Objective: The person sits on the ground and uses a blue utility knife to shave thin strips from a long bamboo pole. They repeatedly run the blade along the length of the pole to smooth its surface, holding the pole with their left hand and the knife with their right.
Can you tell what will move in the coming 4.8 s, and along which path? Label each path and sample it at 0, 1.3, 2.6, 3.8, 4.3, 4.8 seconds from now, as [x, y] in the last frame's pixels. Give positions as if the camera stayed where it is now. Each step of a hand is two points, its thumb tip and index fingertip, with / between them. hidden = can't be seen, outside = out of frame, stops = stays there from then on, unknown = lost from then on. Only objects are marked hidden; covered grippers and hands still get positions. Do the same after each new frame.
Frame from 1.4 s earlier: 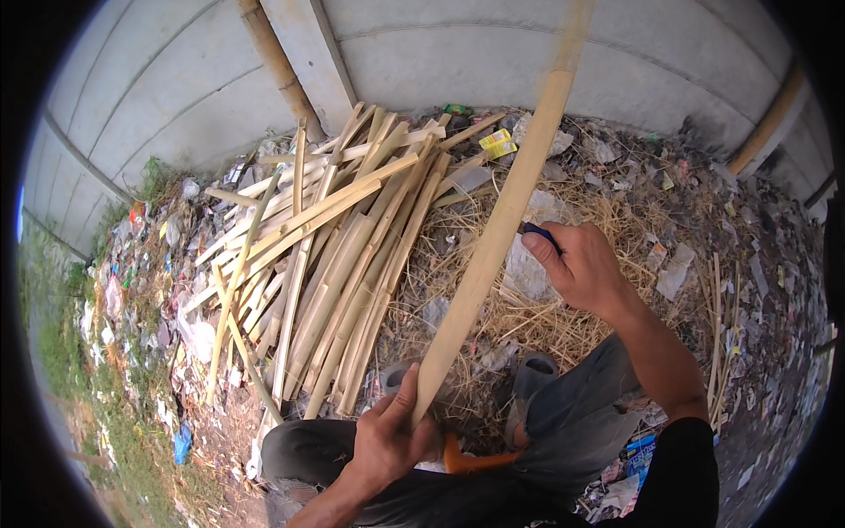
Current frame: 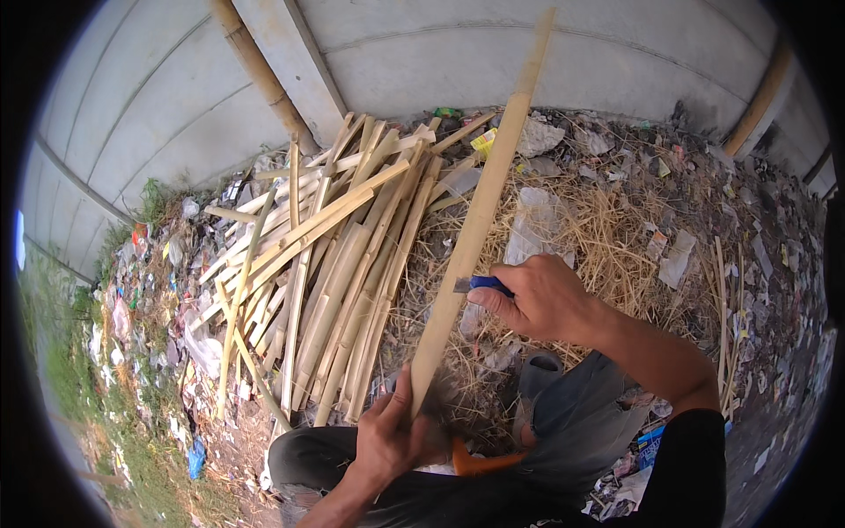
long split bamboo strip: [478, 222] [505, 263] [462, 287] [505, 295] [513, 298] [536, 298]
blue utility knife: [494, 284] [561, 219] [502, 226] [599, 167] [585, 172] [636, 172]
left hand: [420, 417]/[404, 366] [432, 427]/[432, 384] [422, 424]/[437, 385] [435, 440]/[456, 412] [440, 445]/[459, 407] [445, 448]/[465, 412]
right hand: [482, 275]/[514, 283] [533, 197]/[530, 214] [483, 229]/[502, 248] [574, 158]/[581, 167] [568, 164]/[578, 159] [625, 144]/[619, 165]

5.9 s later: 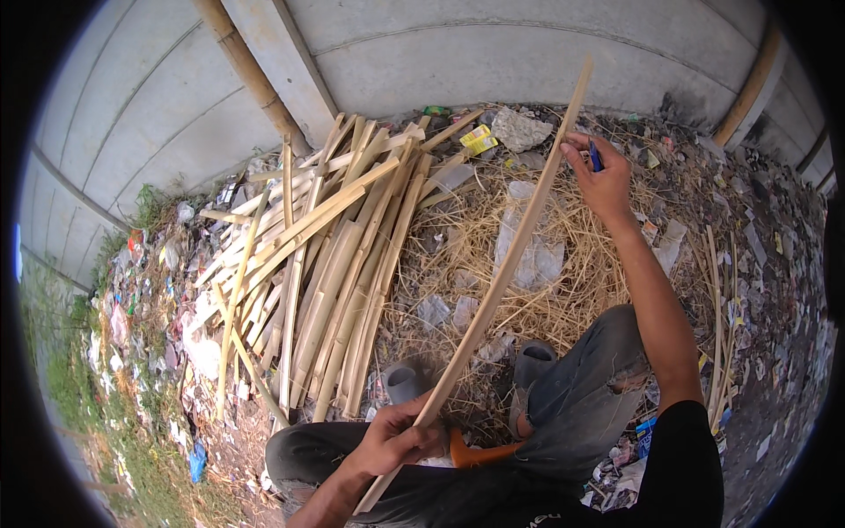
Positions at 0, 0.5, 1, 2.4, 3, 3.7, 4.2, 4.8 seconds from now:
long split bamboo strip: [504, 277] [514, 273] [520, 280] [485, 255] [435, 252] [434, 267] [482, 272] [429, 246]
blue utility knife: [595, 160] [604, 157] [597, 155] [530, 228] [460, 300] [444, 314] [448, 324] [452, 336]
left hand: [433, 433]/[447, 387] [436, 435]/[449, 390] [438, 438]/[453, 396] [448, 408]/[454, 385] [434, 392]/[432, 378] [428, 393]/[425, 389] [441, 416]/[442, 395] [425, 395]/[417, 381]
right hand: [566, 146]/[571, 136] [577, 142]/[582, 129] [586, 141]/[588, 144] [488, 216]/[495, 209] [446, 306]/[465, 307] [429, 328]/[463, 328] [503, 179]/[524, 208] [439, 347]/[464, 337]

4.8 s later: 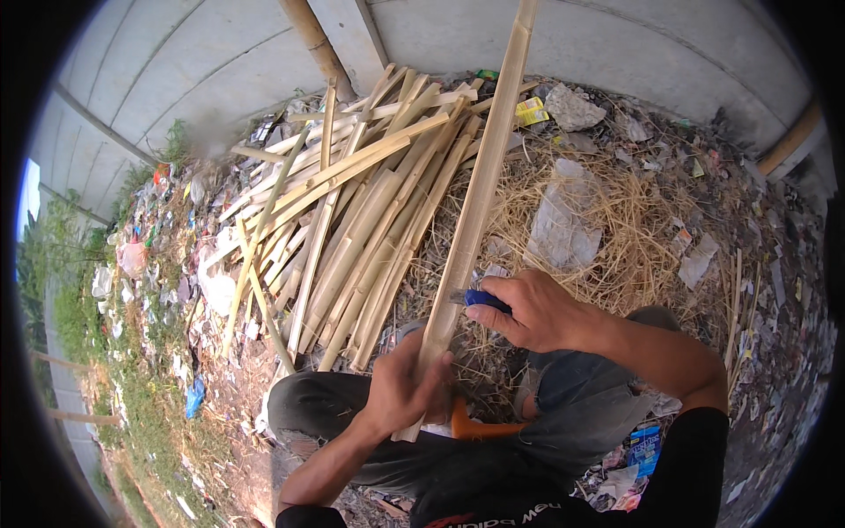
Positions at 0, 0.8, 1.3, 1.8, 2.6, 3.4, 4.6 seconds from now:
long split bamboo strip: [478, 205] [460, 209] [493, 206] [467, 203] [512, 201] [485, 208] [465, 241]
blue utility knife: [487, 301] [469, 318] [560, 191] [470, 325] [557, 201] [537, 189] [512, 253]
left hand: [448, 359]/[442, 343] [439, 344]/[429, 343] [454, 371]/[451, 356] [440, 359]/[430, 348] [453, 386]/[449, 363] [442, 378]/[434, 361] [447, 362]/[452, 335]
right hand: [474, 311]/[498, 304] [457, 328]/[482, 317] [546, 194]/[557, 210] [458, 337]/[484, 320] [541, 201]/[554, 219] [524, 188]/[546, 203] [488, 265]/[508, 275]

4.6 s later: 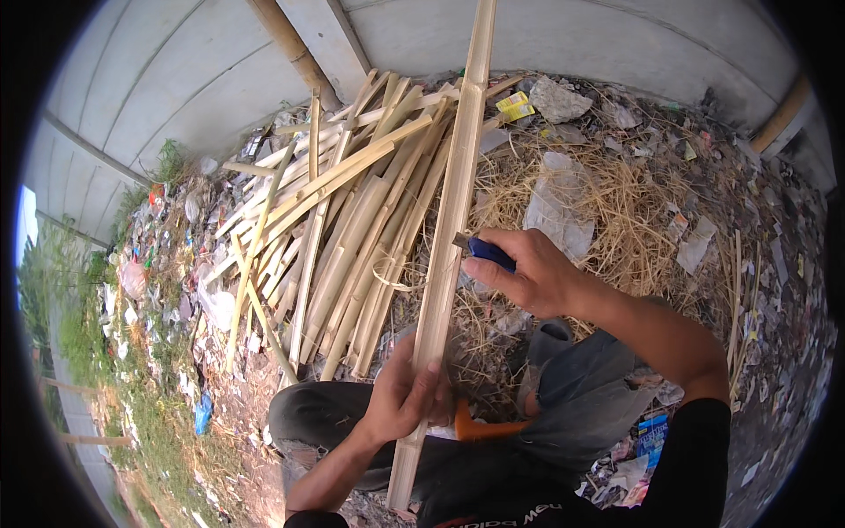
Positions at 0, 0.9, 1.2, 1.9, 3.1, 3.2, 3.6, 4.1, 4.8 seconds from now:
long split bamboo strip: [448, 244] [460, 256] [460, 251] [519, 232] [489, 257] [488, 260] [501, 270] [500, 267] [475, 261]
blue utility knife: [494, 253] [514, 176] [500, 223] hidden [562, 156] [561, 155] [615, 140] [588, 148] [536, 210]
left hand: [437, 366]/[441, 339] [438, 377]/[431, 349] [436, 378]/[431, 350] [445, 396]/[440, 360] [445, 388]/[439, 359] [445, 392]/[441, 362] [445, 404]/[449, 375] [443, 398]/[442, 365] [450, 397]/[447, 359]
right hand: [468, 267]/[493, 275] [492, 187]/[518, 205] [484, 233]/[507, 243] [547, 167]/[567, 194] [547, 154]/[560, 171] [550, 151]/[564, 167] [591, 134]/[597, 144] [558, 148]/[571, 155] [522, 216]/[540, 228]

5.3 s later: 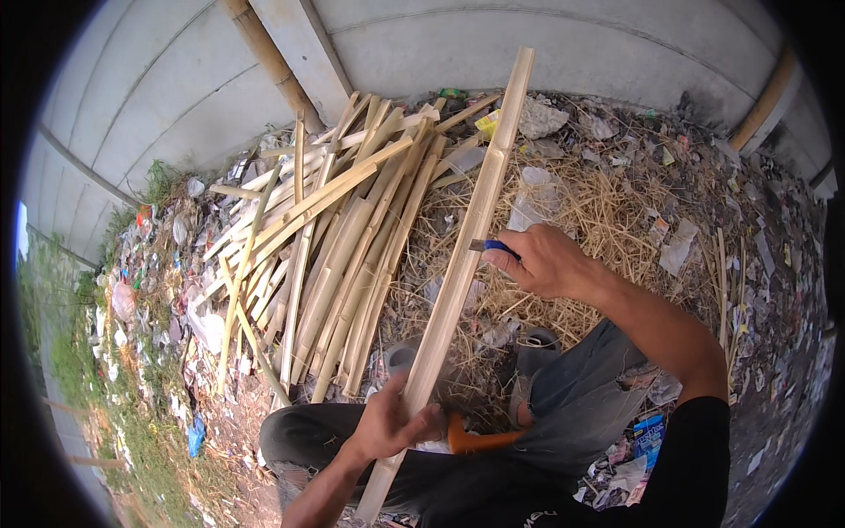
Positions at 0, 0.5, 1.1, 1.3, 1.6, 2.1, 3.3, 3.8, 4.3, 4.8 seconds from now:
long split bamboo strip: [458, 277] [444, 276] [466, 281] [475, 278] [476, 279] [483, 279] [434, 296] [437, 279] [457, 267] [443, 244]
blue utility knife: [502, 248] [479, 272] [535, 183] [550, 175] [565, 169] [570, 161] hidden [590, 226] [483, 257] [471, 289]
left hand: [437, 411]/[425, 375] [427, 410]/[413, 374] [437, 416]/[429, 378] [437, 417]/[433, 381] [435, 422]/[438, 384] [439, 414]/[434, 385] [408, 389]/[435, 355] [408, 395]/[429, 352] [444, 413]/[444, 352] [433, 384]/[432, 357]
right hand: [492, 244]/[512, 252] [473, 263]/[500, 263] [516, 191]/[532, 205] [530, 175]/[541, 186] [528, 171]/[544, 171] [536, 161]/[552, 172] unknown

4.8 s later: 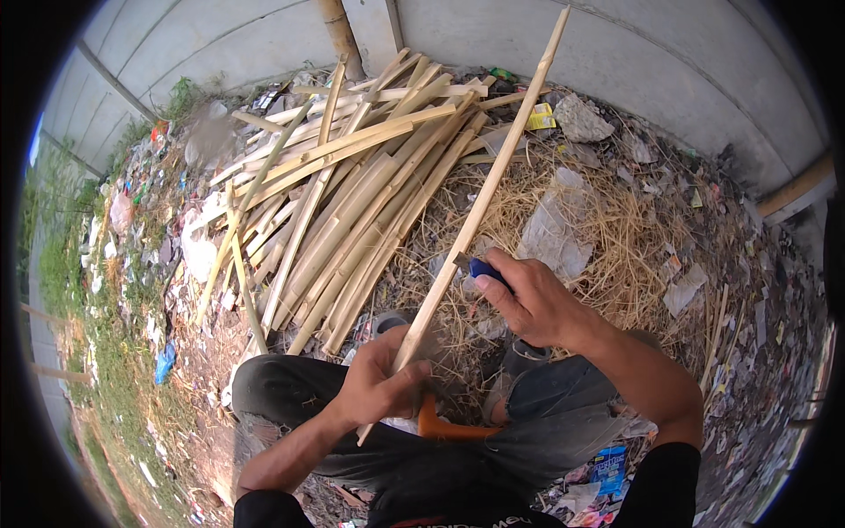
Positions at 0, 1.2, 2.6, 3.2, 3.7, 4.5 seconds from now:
long split bamboo strip: [473, 222] [472, 216] [533, 243] [527, 253] stops
blue utility knife: [492, 277] [503, 226] [635, 226] [621, 216] [590, 215] [602, 201]
left hand: [428, 367]/[432, 338] [407, 373]/[408, 335] [405, 410]/[400, 354] [404, 412]/[399, 359] [404, 409]/[392, 357] [404, 419]/[408, 368]
right hand: [479, 279]/[492, 279] [481, 245]/[501, 246] [621, 203]/[606, 204] [576, 218]/[602, 226] [564, 214]/[582, 227] [584, 201]/[589, 226]

